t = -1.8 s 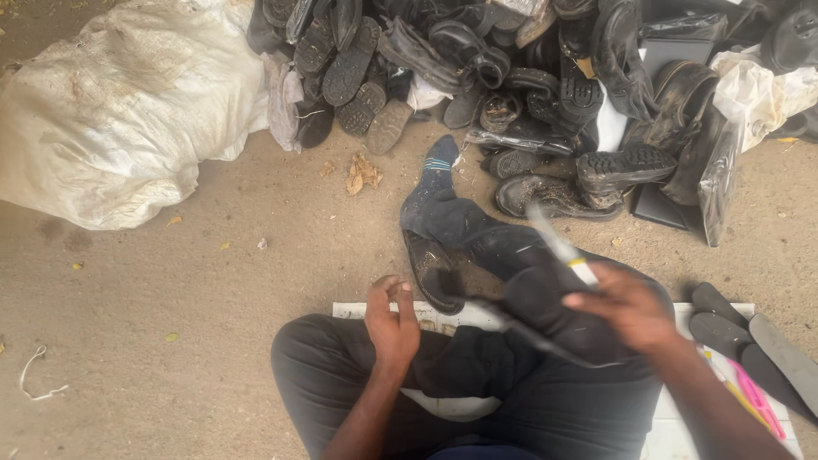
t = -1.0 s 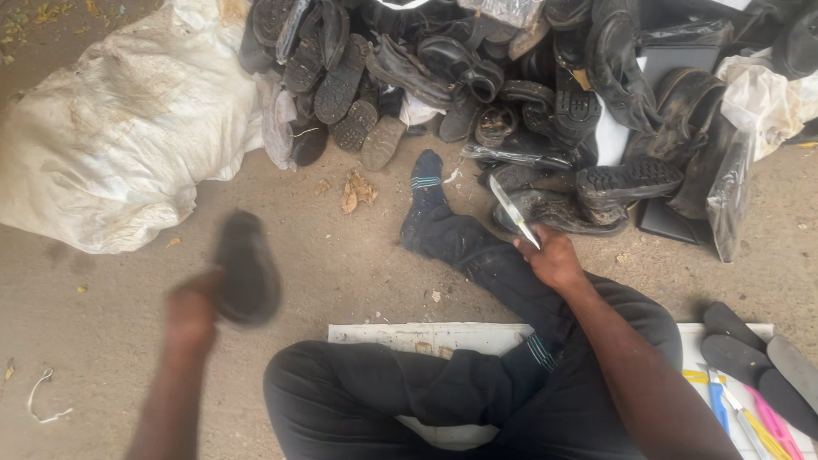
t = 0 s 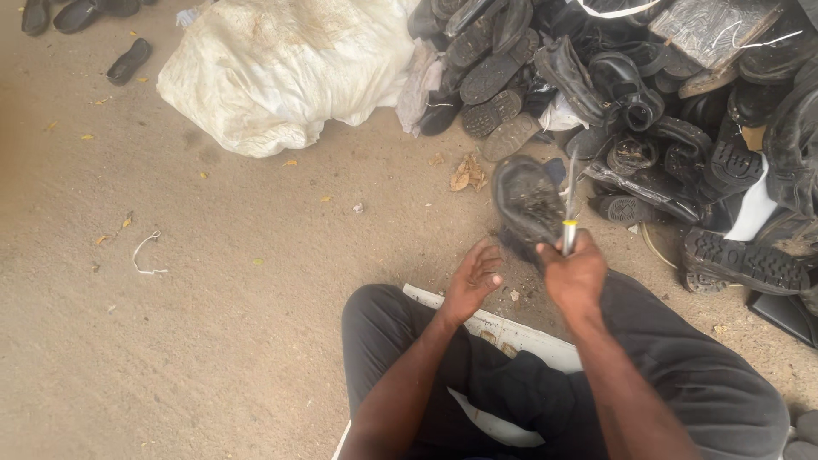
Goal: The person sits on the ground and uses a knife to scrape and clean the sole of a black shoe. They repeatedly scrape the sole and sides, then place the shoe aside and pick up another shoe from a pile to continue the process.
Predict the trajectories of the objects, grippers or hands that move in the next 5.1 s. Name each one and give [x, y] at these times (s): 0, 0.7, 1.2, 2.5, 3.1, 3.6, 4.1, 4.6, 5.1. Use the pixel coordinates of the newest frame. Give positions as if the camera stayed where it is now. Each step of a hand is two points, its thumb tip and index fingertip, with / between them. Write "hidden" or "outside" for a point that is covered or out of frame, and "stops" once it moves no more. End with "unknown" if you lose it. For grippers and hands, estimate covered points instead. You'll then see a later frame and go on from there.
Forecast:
knife with yellow and white handle: [570, 215] [555, 313] [549, 314] [518, 292] [508, 292] [501, 288] [505, 292] [500, 284] [483, 290]
dusty black shoe: [530, 208] [453, 245] [479, 247] [494, 250] stops
left hand: [495, 277]/[488, 246] [476, 283]/[460, 255] [469, 277]/[469, 251] [480, 273]/[481, 271] [484, 279]/[486, 278] [487, 272]/[486, 267] [485, 271]/[485, 266] [486, 271]/[487, 266] [484, 268]/[483, 259]
right hand: [541, 251]/[557, 254] [541, 338]/[548, 344] [541, 336]/[544, 338] [525, 319]/[531, 303] [515, 326]/[517, 294] [512, 326]/[517, 293] [510, 318]/[514, 287] [499, 302]/[502, 286] [482, 311]/[487, 296]

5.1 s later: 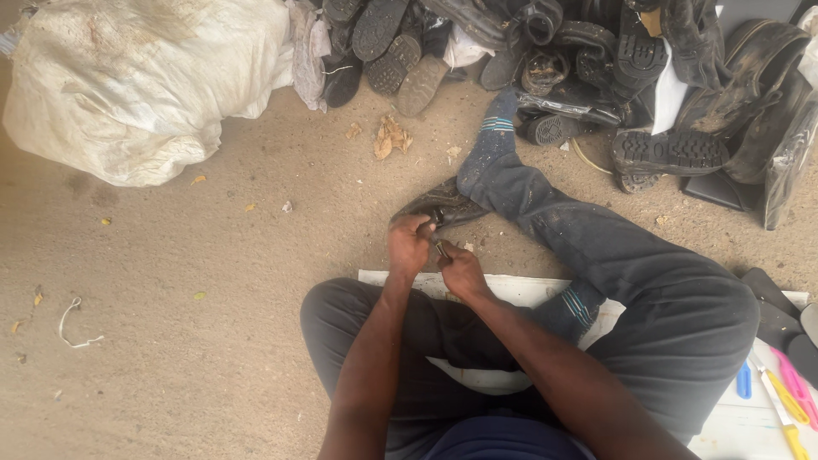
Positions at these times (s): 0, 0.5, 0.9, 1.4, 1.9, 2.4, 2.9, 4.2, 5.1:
knife with yellow and white handle: [438, 247] [428, 271] [467, 290] [537, 255] [514, 261] [493, 280] [474, 273] [477, 236] [457, 264]
dusty black shoe: [438, 208] [444, 214] [447, 215] [476, 200] [477, 211] [478, 208] [482, 205] [416, 240] [427, 234]
left hand: [432, 225]/[428, 217] [424, 219]/[424, 213] [408, 253]/[414, 246] [500, 239]/[497, 238] [492, 233]/[485, 233] [494, 226]/[490, 231] [485, 202]/[483, 199] [467, 220]/[460, 216] [435, 209]/[432, 202]
right hand: [443, 267]/[444, 250] [431, 289]/[432, 271] [474, 314]/[474, 293] [535, 286]/[539, 267] [516, 286]/[517, 273] [492, 294]/[496, 277] [467, 285]/[467, 278] [481, 250]/[476, 243] [461, 277]/[463, 270]

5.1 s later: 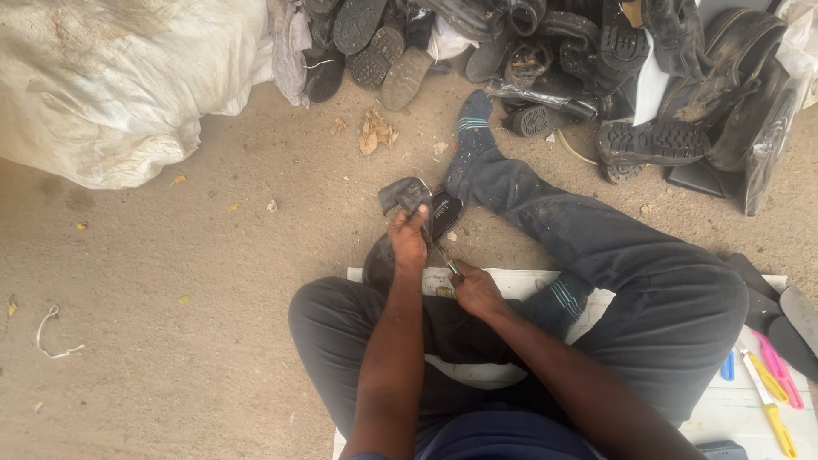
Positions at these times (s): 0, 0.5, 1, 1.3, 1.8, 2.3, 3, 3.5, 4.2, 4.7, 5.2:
knife with yellow and white handle: [446, 259] [440, 274] [457, 267] [466, 249] [457, 247] [454, 270] [448, 287] [476, 251] [466, 284] [451, 273] [456, 257]
dusty black shoe: [415, 230] [417, 234] [413, 220] [427, 229] [426, 232] [425, 229] [424, 216] [435, 197] [443, 210] stops
black cut shoe upper: hidden hidden hidden hidden hidden hidden hidden hidden hidden [401, 188] [392, 206]
left hand: [423, 204]/[420, 198] [423, 199]/[420, 193] [443, 213]/[430, 209] [451, 220]/[438, 208] [444, 221]/[438, 213] [432, 210]/[432, 205] [451, 248]/[418, 233] [465, 216]/[452, 230] [445, 218]/[441, 231] [426, 214]/[420, 226] [371, 234]/[357, 231]
right hand: [450, 272]/[453, 265] [450, 293]/[451, 288] [456, 276]/[460, 274] [472, 264]/[471, 260] [461, 258]/[462, 245] [457, 280]/[455, 285] [447, 295]/[447, 288] [472, 259]/[475, 265] [468, 301]/[469, 299] [448, 298]/[443, 294] [456, 281]/[457, 266]

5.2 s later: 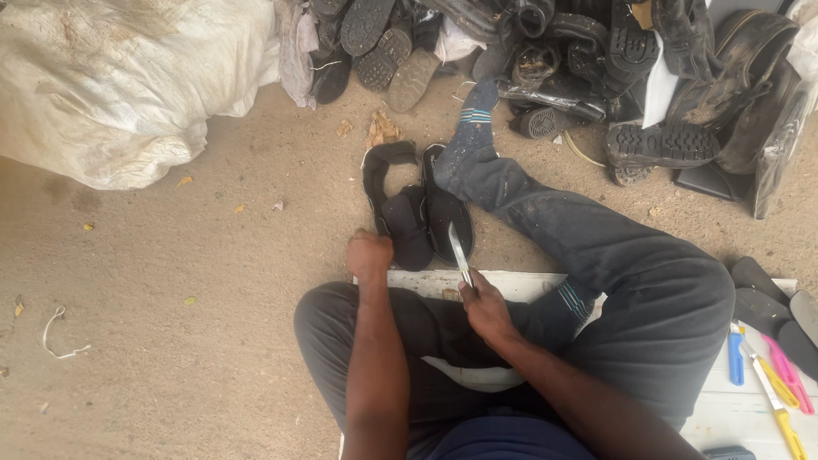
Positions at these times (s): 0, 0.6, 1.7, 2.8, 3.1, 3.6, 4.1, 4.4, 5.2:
knife with yellow and white handle: [461, 259] [450, 229] [433, 239] [430, 238] [474, 272] [462, 276] [478, 237] [472, 234] [476, 247]
black cut shoe upper: [397, 207] [397, 218] [403, 233] [412, 264] [403, 255] [418, 279] [425, 253] [444, 252] [449, 267]
left hand: [376, 235]/[362, 232] [415, 198]/[403, 197] [405, 201]/[399, 200] [405, 241]/[394, 236] [432, 278]/[420, 274] [410, 288]/[399, 287] [417, 211]/[388, 202] [455, 217]/[412, 208] [457, 221]/[416, 204]
right hand: [462, 283]/[462, 268] [460, 234]/[459, 229] [439, 239]/[438, 228] [451, 250]/[444, 243] [495, 284]/[486, 274] [473, 288]/[466, 279] [487, 253]/[486, 238] [486, 250]/[483, 238] [486, 261]/[481, 248]

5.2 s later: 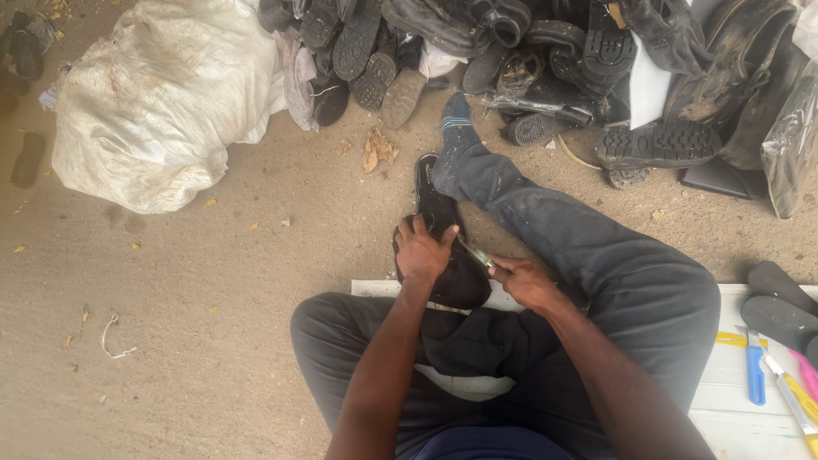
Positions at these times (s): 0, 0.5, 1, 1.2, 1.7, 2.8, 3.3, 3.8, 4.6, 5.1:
knife with yellow and white handle: [478, 254] [482, 244] [463, 241] [464, 241] [489, 220] [488, 221] [484, 223] [433, 258] outside [507, 176]
dusty black shoe: [438, 208] [438, 208] [438, 208] [438, 208] [438, 208] [435, 225] hidden hidden hidden hidden
black cut shoe upper: [450, 275] [448, 282] [448, 279] [449, 280] [339, 270] hidden hidden hidden hidden hidden
flat black item in clear plastic wrap: [539, 106] [539, 106] [539, 106] [539, 106] [539, 106] [539, 106] [539, 106] [537, 113] [440, 262] [478, 302]
flat black item in clear plastic wrap: [790, 151] [790, 151] [790, 151] [790, 151] [790, 151] [790, 151] [790, 151] [790, 151] [801, 102] [483, 290]
left hand: [456, 230]/[417, 215] [451, 256]/[419, 226] [471, 252]/[430, 229] [463, 252]/[439, 238] [319, 252]/[299, 239] [421, 239]/[422, 249] [254, 93]/[230, 76] [561, 126]/[562, 101] [393, 250]/[408, 242] [431, 249]/[459, 252]
right hand: [487, 269]/[485, 255] [486, 259]/[483, 248] [485, 254]/[477, 245] [481, 253]/[473, 243] [502, 247]/[502, 233] [496, 246]/[500, 229] [485, 250]/[490, 240] [460, 302]/[466, 290] [790, 147]/outside [494, 233]/[508, 195]

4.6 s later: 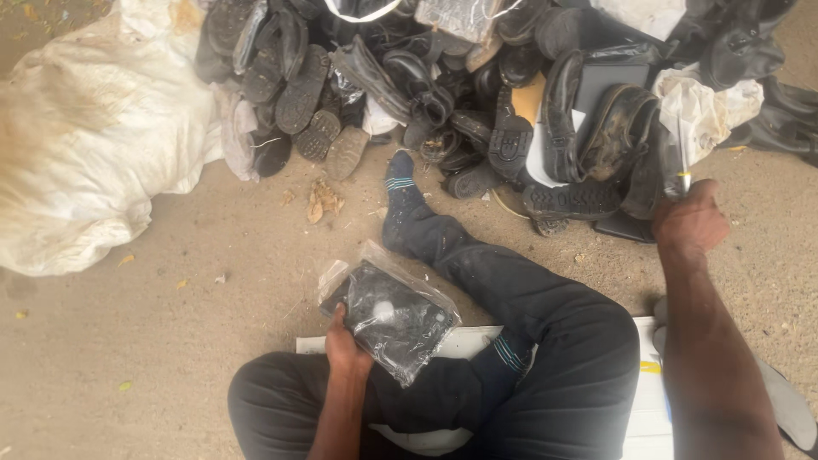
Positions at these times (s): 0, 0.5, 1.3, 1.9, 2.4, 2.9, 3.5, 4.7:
knife with yellow and white handle: [683, 164] [450, 228] [467, 230] [460, 244] [451, 234] [457, 273] [429, 311] [391, 297]
flat black item in clear plastic wrap: [390, 313] [432, 349] hidden hidden hidden hidden hidden hidden
flat black item in clear plastic wrap: [671, 166] [434, 339] hidden hidden hidden hidden hidden hidden
small dusty black strap shoe: [373, 79] [373, 79] [373, 79] [368, 88] [351, 273] [360, 260] [371, 252] [369, 264]
left hand: [340, 302]/[355, 293] [379, 299]/[407, 301] unknown
right hand: [668, 201]/[692, 199] [442, 283]/[451, 245] [470, 255]/[477, 249] [465, 266]/[467, 264] [457, 258]/[462, 252] [465, 297]/[469, 288] [442, 340]/[446, 326] [404, 318]/[408, 296]

